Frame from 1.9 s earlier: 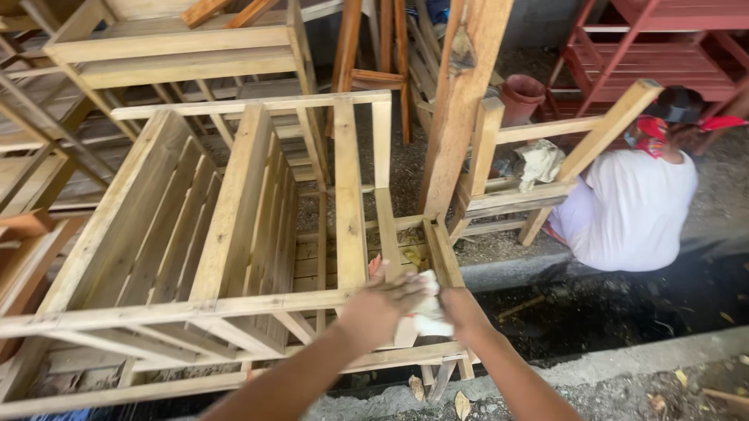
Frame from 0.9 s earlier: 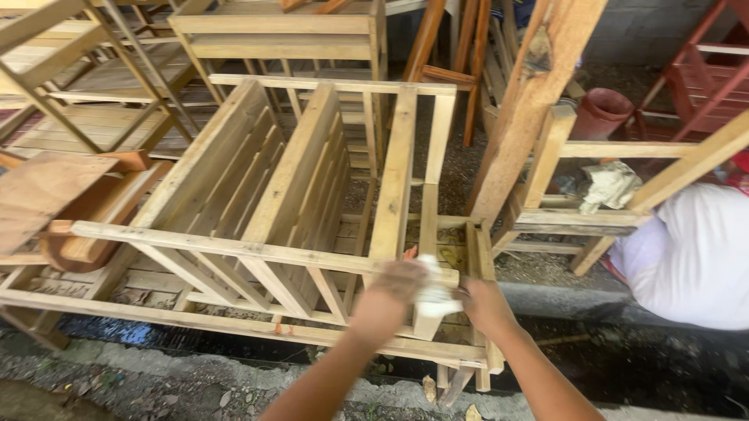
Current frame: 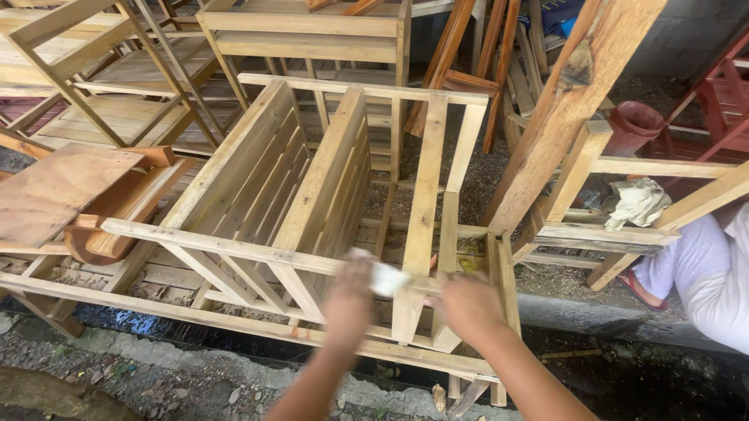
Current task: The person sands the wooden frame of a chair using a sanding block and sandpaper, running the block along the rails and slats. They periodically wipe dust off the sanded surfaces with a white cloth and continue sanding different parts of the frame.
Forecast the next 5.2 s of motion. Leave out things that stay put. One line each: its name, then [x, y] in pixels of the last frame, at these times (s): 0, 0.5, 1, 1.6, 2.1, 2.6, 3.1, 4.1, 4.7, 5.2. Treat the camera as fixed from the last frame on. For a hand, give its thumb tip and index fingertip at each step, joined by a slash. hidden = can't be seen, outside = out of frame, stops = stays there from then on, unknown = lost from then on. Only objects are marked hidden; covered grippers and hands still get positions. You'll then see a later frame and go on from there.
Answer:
white and orange sandpaper: [382, 275] [397, 270] [374, 255] [338, 248] [328, 262] [330, 265] [372, 277] [357, 285] [408, 296] [407, 302]
left hand: [357, 295]/[365, 262] [359, 272]/[362, 277] [375, 261]/[363, 273] [307, 259]/[308, 259] [297, 258]/[317, 256] [297, 289]/[316, 255] [330, 283]/[343, 259] [324, 280]/[359, 266] [374, 290]/[413, 281] [382, 294]/[417, 289]
right hand: [429, 299]/[446, 283] [404, 288]/[432, 283] [404, 285]/[431, 280] [392, 287]/[422, 280] [386, 285]/[413, 277] [388, 287]/[416, 277] [409, 298]/[424, 282] [465, 304]/[478, 288] [478, 308]/[488, 284] [476, 308]/[483, 285]

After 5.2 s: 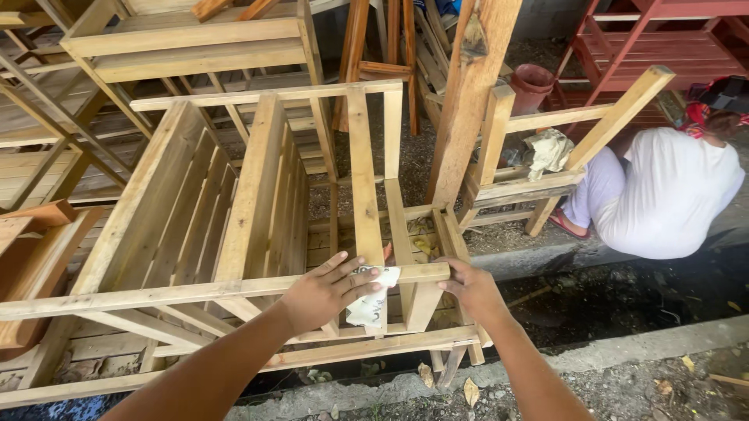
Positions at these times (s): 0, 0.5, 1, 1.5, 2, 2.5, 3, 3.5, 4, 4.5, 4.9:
white and orange sandpaper: [371, 298] [374, 297] [324, 304] [168, 318] [152, 321] [108, 329] [200, 309] [188, 315] [196, 313] [224, 307] [80, 307]
left hand: [343, 297]/[378, 282] [346, 307]/[386, 292] [289, 309]/[333, 288] [156, 334]/[189, 299] [121, 337]/[159, 304] [85, 342]/[108, 310] [170, 318]/[193, 291] [166, 311]/[193, 295] [168, 313]/[199, 295] [213, 304]/[220, 288] [63, 327]/[70, 287]
right hand: [439, 285]/[440, 261] [431, 284]/[429, 262] [370, 272]/[366, 249] [338, 274]/[351, 246] [224, 282]/[226, 272] [220, 281]/[228, 286] [219, 278]/[230, 283] [225, 273]/[235, 281] [222, 259]/[234, 275] [232, 244]/[244, 243] [222, 258]/[242, 244]

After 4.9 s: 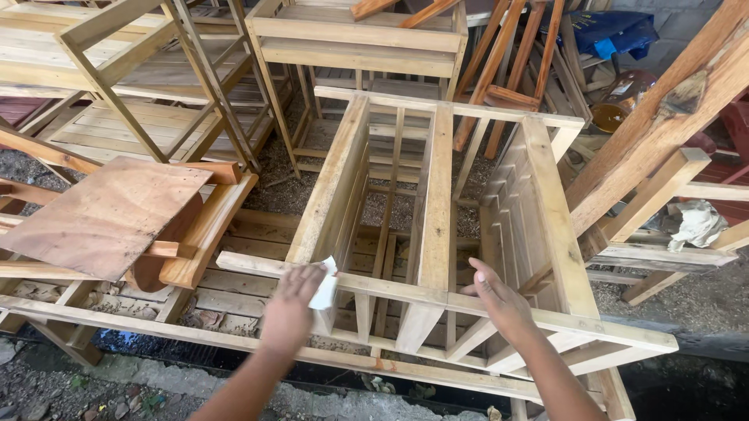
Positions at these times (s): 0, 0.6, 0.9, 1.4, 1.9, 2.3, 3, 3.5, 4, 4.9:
white and orange sandpaper: [324, 284] [394, 275] [375, 275] [374, 257] [405, 274] [408, 271] [361, 272] [230, 284] [337, 294] [287, 284]
left hand: [306, 299]/[322, 263] [372, 286]/[371, 289] [355, 285]/[369, 276] [381, 262]/[388, 271] [396, 286]/[392, 282] [400, 279]/[399, 278] [342, 270]/[333, 276] [215, 297]/[248, 266] [328, 305]/[338, 266] [261, 290]/[278, 258]
right hand: [479, 275]/[474, 260] [417, 263]/[409, 245] [435, 257]/[425, 239] [432, 255]/[422, 242] [428, 255]/[419, 243] [427, 255]/[417, 245] [390, 280]/[394, 279] [372, 280]/[378, 284] [383, 252]/[373, 259] [373, 267]/[372, 264]

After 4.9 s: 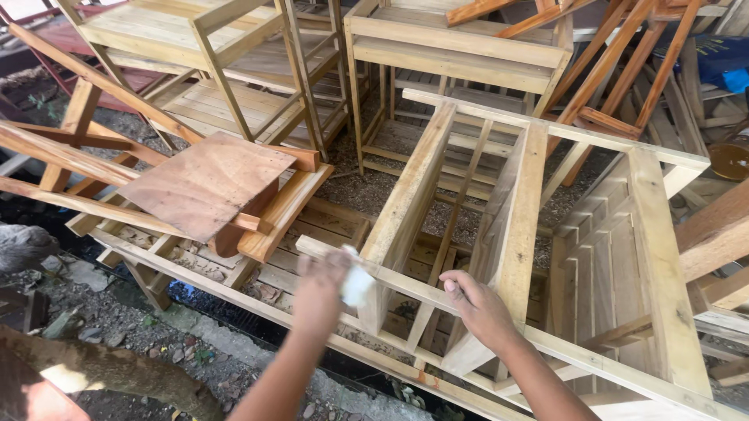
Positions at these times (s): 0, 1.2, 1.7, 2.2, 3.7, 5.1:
white and orange sandpaper: [355, 281] [341, 268] [353, 269] [329, 252] [295, 266] [310, 262]
left hand: [330, 282]/[350, 253] [317, 279]/[338, 247] [313, 265]/[341, 244] [312, 258]/[326, 244] [303, 261]/[308, 250] [314, 251]/[327, 242]
right hand: [448, 283]/[444, 279] [442, 287]/[440, 278] [361, 283]/[368, 276] [365, 276]/[373, 239] [362, 275]/[372, 237] [362, 274]/[367, 231]

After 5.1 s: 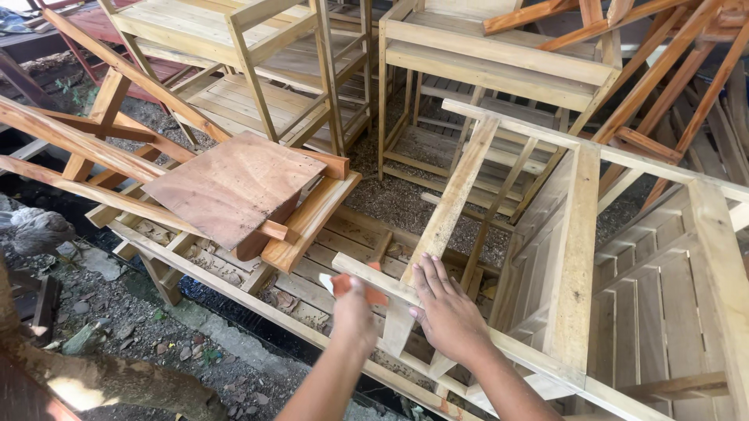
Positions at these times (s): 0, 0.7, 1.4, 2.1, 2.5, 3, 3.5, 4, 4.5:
white and orange sandpaper: [349, 287] [366, 280] [402, 307] [374, 294] [415, 289] [461, 323] [467, 338] [398, 285] [406, 310]
left hand: [354, 275]/[367, 265] [373, 275]/[360, 267] [389, 284]/[365, 268] [398, 288]/[375, 275] [432, 307]/[394, 279] [433, 332]/[441, 295] [449, 339]/[455, 304] [369, 301]/[391, 268] [374, 327]/[399, 291]
right hand: [410, 308]/[417, 259] [434, 322]/[416, 258] [450, 322]/[417, 261] [463, 315]/[455, 292] [482, 315]/[460, 308] [482, 322]/[467, 305] [478, 321]/[464, 306] [480, 314]/[466, 304] [647, 377]/[646, 358]

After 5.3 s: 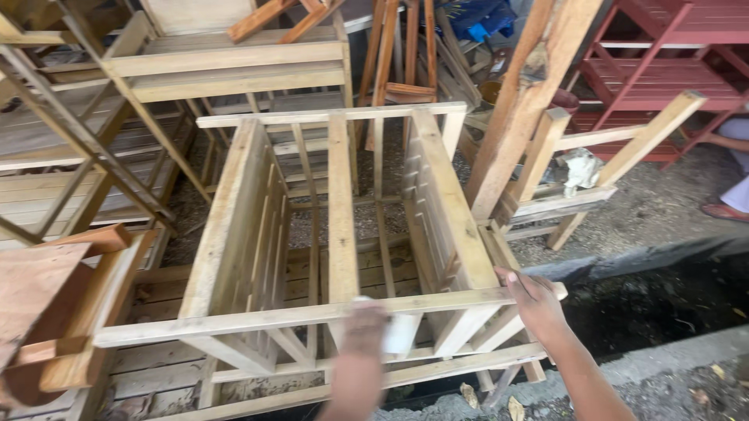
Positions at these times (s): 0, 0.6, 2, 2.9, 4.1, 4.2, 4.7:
white and orange sandpaper: [394, 327] [488, 245] [467, 201] [452, 179] [439, 142] [434, 122] [440, 132]
left hand: [368, 348]/[379, 311] [486, 251]/[486, 234] [467, 213]/[477, 204] [442, 189]/[456, 186] [432, 143]/[439, 141] [427, 124]/[429, 128] [426, 131]/[428, 136]
right hand: [513, 278]/[501, 272] [527, 252]/[521, 246] [495, 240]/[499, 233] [482, 189]/[491, 188] [431, 181]/[455, 183] [431, 181]/[457, 180] [430, 182]/[451, 184]

